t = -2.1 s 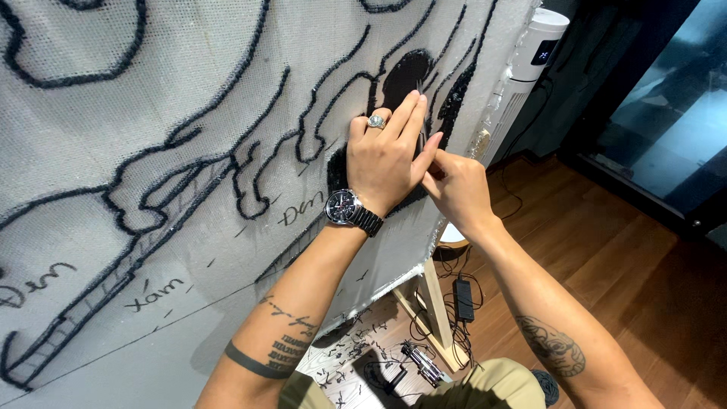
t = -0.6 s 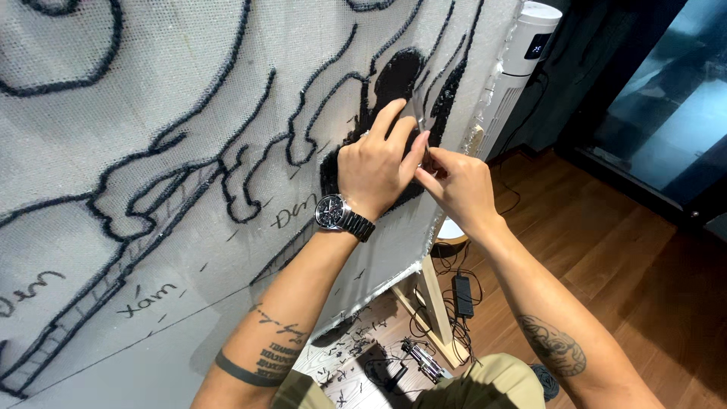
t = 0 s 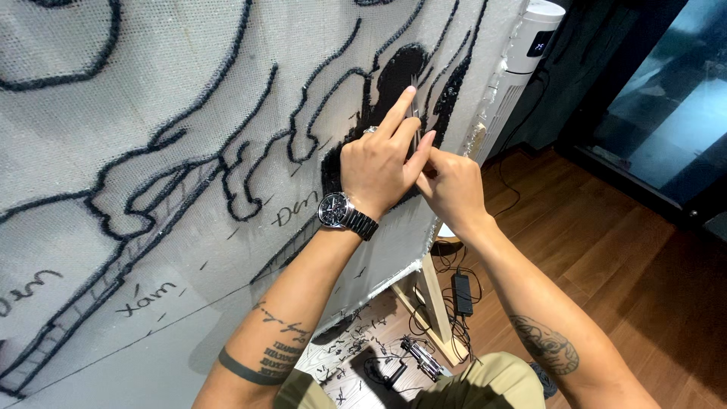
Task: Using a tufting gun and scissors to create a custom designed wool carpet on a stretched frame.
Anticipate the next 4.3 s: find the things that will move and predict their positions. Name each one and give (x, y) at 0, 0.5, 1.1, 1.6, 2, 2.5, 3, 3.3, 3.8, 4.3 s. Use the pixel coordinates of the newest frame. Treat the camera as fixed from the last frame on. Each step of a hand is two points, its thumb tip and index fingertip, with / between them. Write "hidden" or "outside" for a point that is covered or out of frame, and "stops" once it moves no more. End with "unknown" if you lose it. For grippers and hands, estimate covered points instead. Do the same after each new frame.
metal scissors: (417, 123) (429, 141) (427, 150) (424, 153) (410, 158) (402, 157) (401, 157) (401, 158) (403, 161) (396, 160)
left hand: (432, 134)/(415, 126) (423, 106)/(413, 79) (406, 158)/(400, 118) (397, 173)/(391, 122) (405, 190)/(402, 143) (402, 187)/(398, 140) (402, 187)/(398, 139) (403, 189)/(399, 140) (405, 191)/(399, 140) (400, 189)/(391, 139)
right hand: (413, 166)/(426, 175) (413, 171)/(422, 171) (417, 182)/(423, 175) (416, 187)/(423, 181) (411, 188)/(419, 183) (403, 188)/(412, 185) (407, 192)/(406, 181) (406, 192)/(404, 179) (404, 191)/(409, 183) (400, 191)/(402, 184)

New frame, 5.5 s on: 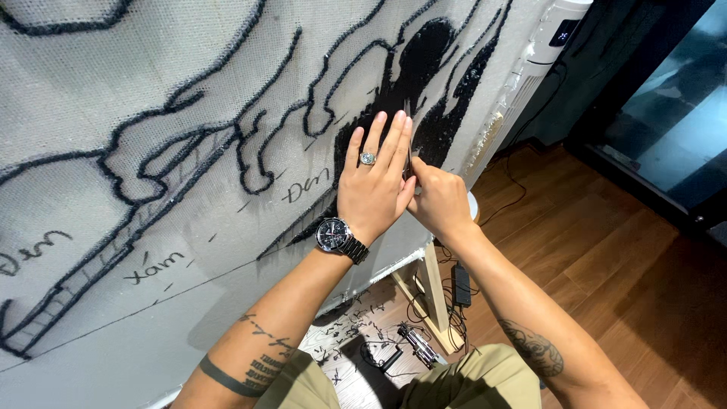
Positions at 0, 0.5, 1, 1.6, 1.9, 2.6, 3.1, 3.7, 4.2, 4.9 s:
metal scissors: (409, 143) (410, 142) (411, 144) (426, 163) (412, 188) (449, 115) (448, 115) (450, 134) (454, 111) (455, 108)
right hand: (408, 182)/(412, 177) (405, 181)/(412, 175) (406, 179)/(411, 174) (413, 198)/(423, 187) (399, 219)/(411, 199) (424, 154)/(423, 157) (421, 149)/(421, 155) (432, 156)/(430, 158) (430, 150)/(427, 154) (430, 145)/(427, 147)

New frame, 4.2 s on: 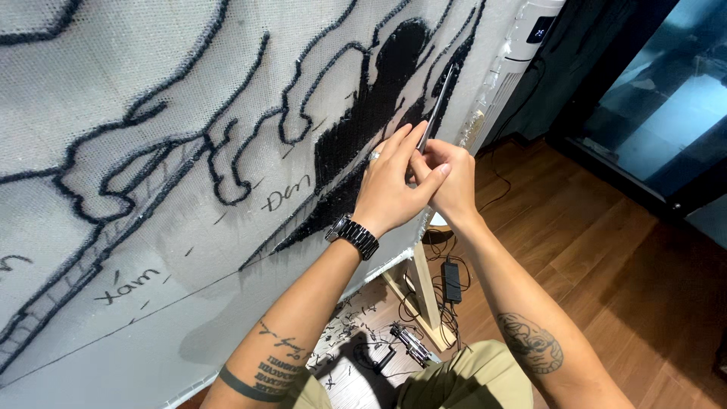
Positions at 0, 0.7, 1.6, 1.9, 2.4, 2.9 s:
metal scissors: (435, 112) (436, 109) (478, 107) (487, 101) (440, 197) (389, 254)
left hand: (446, 173)/(425, 124) (447, 165)/(426, 119) (415, 212)/(394, 175) (406, 224)/(388, 193) (387, 234)/(372, 211) (393, 262)/(404, 266)
right hand: (413, 152)/(411, 156) (413, 147)/(410, 149) (441, 97)/(451, 88) (441, 124)/(460, 118) (421, 223)/(426, 221) (384, 291)/(383, 282)

